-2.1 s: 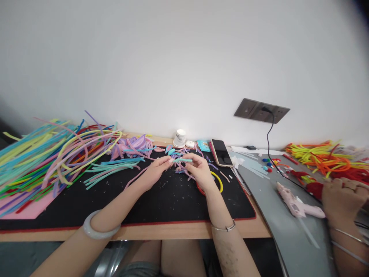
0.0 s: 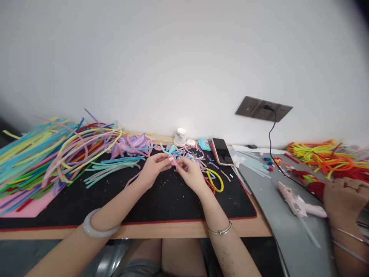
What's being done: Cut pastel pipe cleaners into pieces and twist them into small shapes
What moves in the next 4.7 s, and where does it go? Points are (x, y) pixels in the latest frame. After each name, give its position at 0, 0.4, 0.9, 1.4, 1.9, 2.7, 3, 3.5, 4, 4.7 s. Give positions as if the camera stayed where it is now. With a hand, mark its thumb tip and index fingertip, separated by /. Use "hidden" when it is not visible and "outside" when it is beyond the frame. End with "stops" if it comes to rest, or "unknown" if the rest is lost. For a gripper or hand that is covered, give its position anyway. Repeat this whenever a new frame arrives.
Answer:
pink and teal pipe cleaner bundle: (175, 160) (173, 160) (174, 164) (175, 167) (177, 165) (177, 164) (176, 167) (176, 165) (177, 163) (177, 161)
left hand: (173, 159)/(173, 158) (169, 156)/(167, 157) (174, 164)/(171, 167) (175, 167)/(172, 174) (175, 167)/(174, 172) (176, 166)/(176, 169) (175, 171)/(177, 171) (173, 167)/(173, 171) (175, 166)/(175, 169) (175, 163)/(175, 165)
right hand: (179, 167)/(175, 165) (183, 166)/(178, 164) (180, 167)/(177, 170) (183, 167)/(181, 169) (183, 163)/(183, 163) (183, 163)/(183, 165) (182, 166)/(181, 168) (186, 163)/(185, 162) (183, 164)/(182, 163) (181, 163)/(181, 163)

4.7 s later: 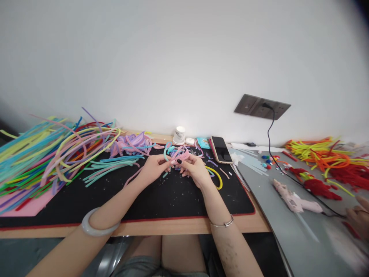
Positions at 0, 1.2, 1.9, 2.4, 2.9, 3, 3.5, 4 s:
left hand: (174, 161)/(174, 163) (178, 164)/(175, 169) (175, 164)/(173, 167) (175, 162)/(173, 166) (176, 165)/(174, 168) (176, 164)/(174, 167) (176, 164)/(173, 168) (177, 169)/(174, 173)
right hand: (180, 161)/(180, 161) (182, 159)/(185, 161) (182, 159)/(183, 161) (182, 158)/(182, 160) (182, 158)/(183, 160) (183, 157)/(184, 161) (183, 157)/(185, 162) (187, 157)/(186, 158)

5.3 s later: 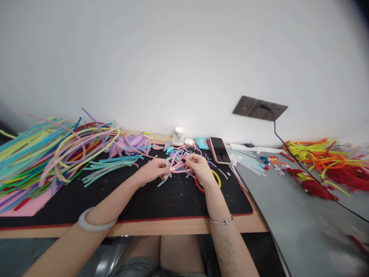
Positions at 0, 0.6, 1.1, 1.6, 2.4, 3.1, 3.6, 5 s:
pink and teal pipe cleaner bundle: (176, 165) (172, 157) (173, 158) (174, 159) (174, 158) (174, 161) stops
left hand: (174, 170)/(171, 174) (170, 159)/(169, 162) (171, 159)/(170, 160) (173, 164)/(171, 168) (173, 163)/(172, 167) (176, 167)/(173, 171) (176, 176)/(174, 181) (172, 159)/(172, 161)
right hand: (184, 161)/(185, 161) (183, 158)/(183, 157) (173, 168)/(174, 172) (180, 161)/(181, 167) (177, 163)/(177, 161) (176, 161)/(179, 166) (174, 169)/(175, 169) (180, 159)/(183, 162)

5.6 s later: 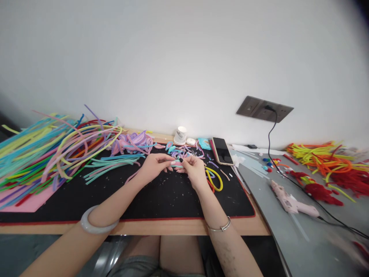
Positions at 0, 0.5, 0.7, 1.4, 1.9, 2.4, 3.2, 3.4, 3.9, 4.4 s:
pink and teal pipe cleaner bundle: (178, 163) (177, 161) (178, 160) (178, 161) (177, 161) (177, 162) (175, 166) (176, 167) (177, 165) (180, 171)
left hand: (175, 163)/(176, 161) (173, 161)/(173, 159) (173, 161)/(173, 158) (175, 162)/(173, 160) (175, 163)/(173, 161) (175, 164)/(173, 163) (179, 172)/(179, 174) (180, 174)/(175, 182) (177, 170)/(171, 178) (179, 178)/(171, 185)
right hand: (181, 160)/(183, 163) (180, 160)/(181, 159) (177, 162)/(178, 163) (179, 162)/(179, 163) (180, 161)/(181, 165) (181, 161)/(183, 165) (179, 165)/(180, 169) (177, 168)/(177, 169) (175, 169)/(175, 171) (175, 169)/(179, 177)

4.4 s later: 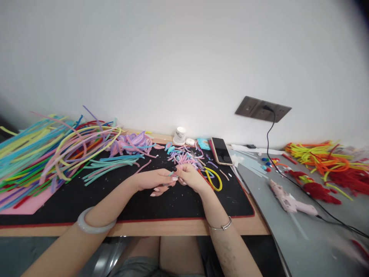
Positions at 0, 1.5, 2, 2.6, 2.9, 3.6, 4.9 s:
pink and teal pipe cleaner bundle: (179, 171) (172, 179) (176, 168) (177, 164) stops
left hand: (178, 178)/(170, 186) (178, 175)/(176, 185) (177, 166)/(170, 176) (176, 165)/(173, 174) (174, 169)/(172, 174) (178, 165)/(172, 174) (179, 166)/(175, 176)
right hand: (174, 169)/(178, 178) (173, 171)/(177, 180) (179, 161)/(180, 171) (183, 157)/(184, 170) (176, 162)/(182, 171) (180, 161)/(182, 169) (182, 159)/(184, 170)

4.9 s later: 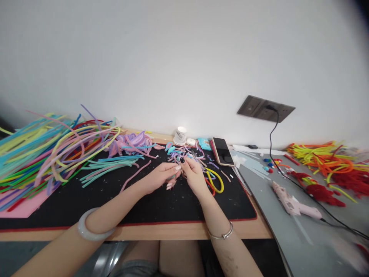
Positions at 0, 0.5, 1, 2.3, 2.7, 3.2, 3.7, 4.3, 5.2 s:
pink and teal pipe cleaner bundle: (179, 167) (178, 169) (173, 163) (172, 161) (171, 161) (171, 161) (171, 160) (173, 164) (171, 170)
red and yellow handled scissors: (209, 177) (209, 177) (209, 177) hidden (204, 174) (199, 176) (197, 186) (190, 185) (188, 187)
left hand: (180, 167)/(175, 178) (179, 170)/(175, 180) (176, 162)/(177, 170) (175, 160)/(174, 166) (174, 159)/(174, 166) (175, 158)/(175, 165) (174, 158)/(175, 165) (177, 162)/(176, 171) (177, 166)/(174, 172)
right hand: (183, 160)/(185, 171) (181, 163)/(184, 172) (206, 169)/(206, 171) unknown

